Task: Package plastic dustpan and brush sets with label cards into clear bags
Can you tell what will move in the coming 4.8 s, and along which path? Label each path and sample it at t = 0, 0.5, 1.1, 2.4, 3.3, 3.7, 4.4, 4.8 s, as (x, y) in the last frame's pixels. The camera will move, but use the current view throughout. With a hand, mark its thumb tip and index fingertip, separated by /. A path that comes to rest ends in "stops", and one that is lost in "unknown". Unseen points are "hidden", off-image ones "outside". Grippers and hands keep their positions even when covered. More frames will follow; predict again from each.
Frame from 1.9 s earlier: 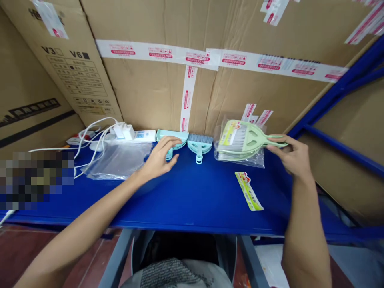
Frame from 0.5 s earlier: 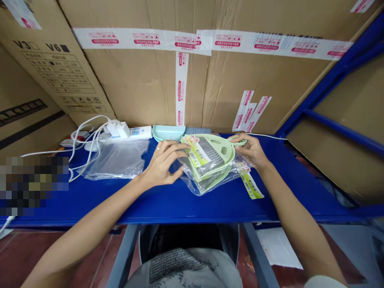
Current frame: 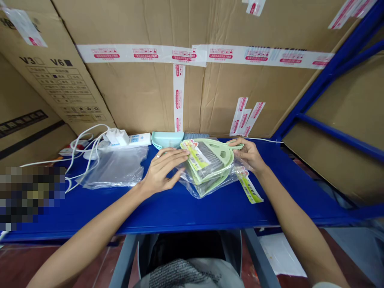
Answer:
green plastic dustpan: (210, 185) (207, 188) (209, 184) (207, 193) (209, 189) (211, 185) stops
yellow-green label card: (194, 154) (192, 159) (195, 154) (196, 160) (191, 163) (193, 161) (194, 158) (194, 157)
left hand: (183, 169)/(191, 159) (181, 168)/(194, 155) (182, 169)/(192, 158) (180, 172)/(190, 158) (178, 167)/(167, 175) (178, 172)/(186, 175) (179, 174)/(185, 175) (184, 176)/(192, 172)

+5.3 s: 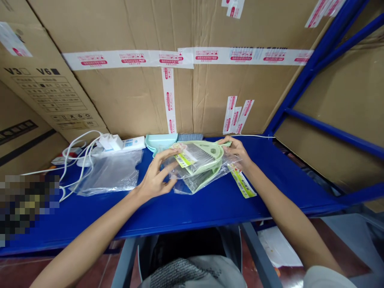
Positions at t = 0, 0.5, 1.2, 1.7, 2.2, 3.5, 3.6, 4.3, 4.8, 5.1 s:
green plastic dustpan: (204, 159) (202, 159) (192, 175) (184, 191) (180, 189) stops
green plastic dustpan: (202, 180) (200, 180) (198, 200) hidden hidden hidden hidden hidden hidden hidden
green hand brush with gray bristles: (202, 154) (201, 154) (191, 171) (184, 186) (179, 185) stops
clear plastic bag: (200, 168) (199, 168) (188, 184) (180, 197) (175, 195) stops
yellow-green label card: (184, 156) (183, 158) (146, 132) (168, 168) (173, 165) (215, 162) (227, 170) (235, 183) (234, 185) (228, 182)
left hand: (174, 174)/(182, 165) (175, 174)/(180, 174) (149, 145)/(134, 137) (167, 165)/(167, 167) (177, 169)/(186, 164) (174, 162)/(178, 157) (174, 163)/(177, 159) (175, 164)/(177, 162) (174, 163)/(176, 163) (171, 160)/(174, 161)
right hand: (221, 148)/(220, 145) (221, 149)/(220, 145) (215, 159)/(215, 154) (205, 174)/(202, 169) (196, 169)/(187, 161) (228, 167)/(232, 163) (237, 169)/(242, 168) (230, 172)/(232, 161) (230, 170)/(233, 165) (220, 160)/(225, 160)

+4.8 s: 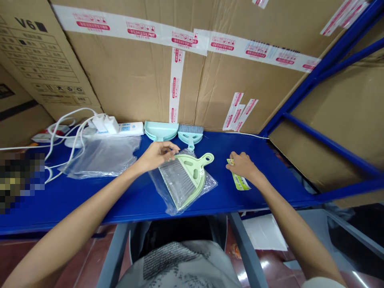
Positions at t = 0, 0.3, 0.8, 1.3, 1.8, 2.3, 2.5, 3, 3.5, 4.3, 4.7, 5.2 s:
green plastic dustpan: (185, 178) (185, 178) (189, 179) (192, 153) (185, 154) (189, 156) (183, 178) (181, 179) (173, 182) stops
green hand brush with gray bristles: (184, 174) (184, 174) (188, 175) (192, 157) (184, 158) (188, 159) (182, 174) (181, 173) (171, 178) stops
clear plastic bag: (181, 184) (181, 184) (185, 185) (192, 158) (184, 153) (211, 89) (249, 63) (206, 122) (137, 108) (99, 155) (103, 153) (108, 156)
left hand: (178, 152)/(179, 152) (174, 149)/(176, 150) (181, 157)/(182, 151) (174, 143)/(173, 140) (171, 137)/(167, 139) (182, 161)/(181, 135) (179, 169)/(185, 160) (178, 165)/(176, 158) (132, 112)/(138, 118) (97, 144)/(86, 127) (104, 161)/(109, 148) (107, 166)/(112, 151)
right hand: (228, 165)/(231, 160) (221, 154)/(225, 154) (201, 172)/(206, 177) (206, 140)/(207, 146) (208, 133)/(206, 139) (256, 82)/(251, 92) (288, 75)/(290, 74) (228, 112)/(224, 114) (169, 110)/(165, 107) (124, 154)/(126, 147) (122, 171)/(111, 155) (122, 174)/(122, 145)

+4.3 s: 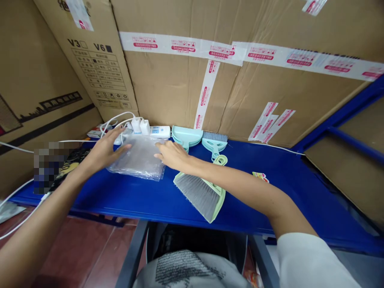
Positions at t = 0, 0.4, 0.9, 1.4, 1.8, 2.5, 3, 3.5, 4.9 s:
green plastic dustpan: (204, 193) (204, 193) (204, 193) (204, 193) (201, 186) (214, 182) (185, 133) (180, 136) (209, 193)
green hand brush with gray bristles: (202, 188) (202, 188) (202, 188) (202, 188) (199, 184) (218, 179) (246, 182) (201, 183) (247, 166)
green hand brush with gray bristles: hidden hidden hidden hidden hidden (216, 209) (216, 209) (194, 190) (251, 175)
left hand: (134, 145)/(127, 129) (137, 160)/(140, 148) (138, 165)/(142, 151) (141, 163)/(141, 147) (187, 171)/(192, 167) (196, 164)/(199, 162) (164, 122)/(168, 119) (157, 126)/(161, 123) (202, 172)/(207, 166)
right hand: (154, 157)/(156, 149) (151, 171)/(143, 156) (150, 175)/(151, 146) (164, 153)/(167, 136) (200, 201)/(207, 177) (212, 167)/(208, 170) (235, 154)/(225, 165) (194, 178)/(207, 179) (251, 137)/(228, 158)

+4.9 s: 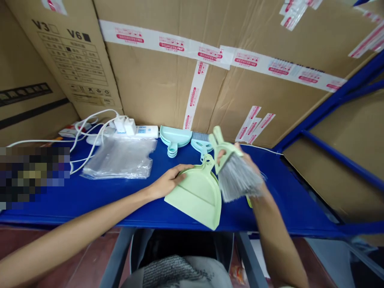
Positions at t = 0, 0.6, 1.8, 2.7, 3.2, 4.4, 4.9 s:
green plastic dustpan: (197, 194) (185, 196) (150, 216) (176, 132) stops
green plastic dustpan: (199, 200) (186, 201) (155, 237) (177, 135) stops
green hand brush with gray bristles: (233, 166) (211, 124) (204, 142) (204, 142) (202, 140) (207, 142) (207, 142)
green hand brush with gray bristles: (236, 174) (208, 130) (204, 145) (204, 145) (201, 143) (204, 145) (204, 145)
left hand: (190, 173)/(195, 166) (183, 169)/(189, 170) (175, 179)/(181, 175) (166, 152)/(168, 136) (168, 153)/(170, 135) (161, 148)/(166, 140) (154, 155)/(154, 141)
right hand: (237, 138)/(215, 159) (211, 141)/(215, 140) (206, 196)/(201, 188) (163, 146)/(169, 142) (196, 147)/(201, 137) unknown

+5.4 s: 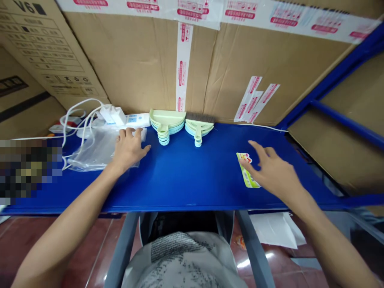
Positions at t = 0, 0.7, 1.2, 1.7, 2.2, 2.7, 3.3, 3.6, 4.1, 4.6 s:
green plastic dustpan: (167, 119) (167, 119) (167, 119) (167, 119) (167, 119) (167, 119) (167, 119) (167, 119) (167, 117) (182, 153)
green plastic dustpan: (167, 124) (167, 124) (167, 124) (167, 124) (167, 124) (167, 124) (167, 124) (167, 124) (168, 122) (185, 159)
left hand: (149, 146)/(143, 131) (150, 139)/(147, 126) (159, 139)/(158, 131) (162, 143)/(163, 132) (161, 143)/(164, 131) (161, 141)/(163, 131) (166, 136)/(168, 133) (166, 134)/(166, 132) (163, 130)/(164, 124) (164, 204)/(177, 194)

